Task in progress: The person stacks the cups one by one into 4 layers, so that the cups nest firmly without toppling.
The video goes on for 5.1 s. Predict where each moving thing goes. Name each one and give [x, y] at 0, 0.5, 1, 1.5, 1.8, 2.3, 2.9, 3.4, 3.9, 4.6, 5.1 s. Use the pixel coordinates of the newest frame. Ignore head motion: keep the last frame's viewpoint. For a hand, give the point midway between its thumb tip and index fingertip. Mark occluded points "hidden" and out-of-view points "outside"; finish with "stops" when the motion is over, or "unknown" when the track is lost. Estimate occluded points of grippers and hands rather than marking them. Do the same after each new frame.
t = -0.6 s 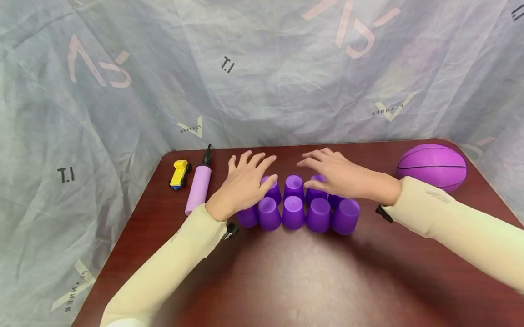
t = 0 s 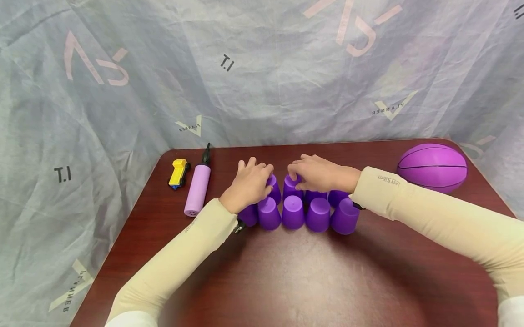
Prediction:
purple plastic cup: [273, 189] [272, 166] stops
purple plastic cup: [293, 187] [296, 163] stops
purple plastic cup: hidden [252, 188] [252, 188] [252, 188] [250, 187] [250, 187] [248, 173] [253, 165] stops
purple plastic cup: [316, 193] [316, 193] [316, 193] [316, 193] [316, 188] [316, 188] [322, 167] [319, 163] stops
left hand: [273, 181] [275, 157] [276, 157] [251, 174] [247, 187] [248, 185] [248, 169] [253, 161] [243, 187] [245, 209] [245, 209]
right hand: [299, 184] [300, 155] [299, 156] [320, 177] [323, 187] [322, 187] [328, 162] [325, 158] [345, 174] [348, 189] [348, 190]

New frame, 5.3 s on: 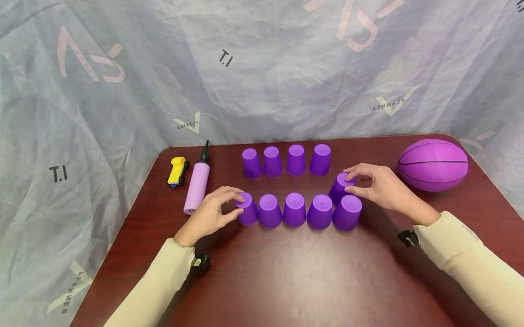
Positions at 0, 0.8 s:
purple plastic cup: [341, 188] [314, 137]
purple plastic cup: [247, 209] [260, 143]
left hand: [246, 206] [262, 136]
right hand: [351, 185] [318, 130]

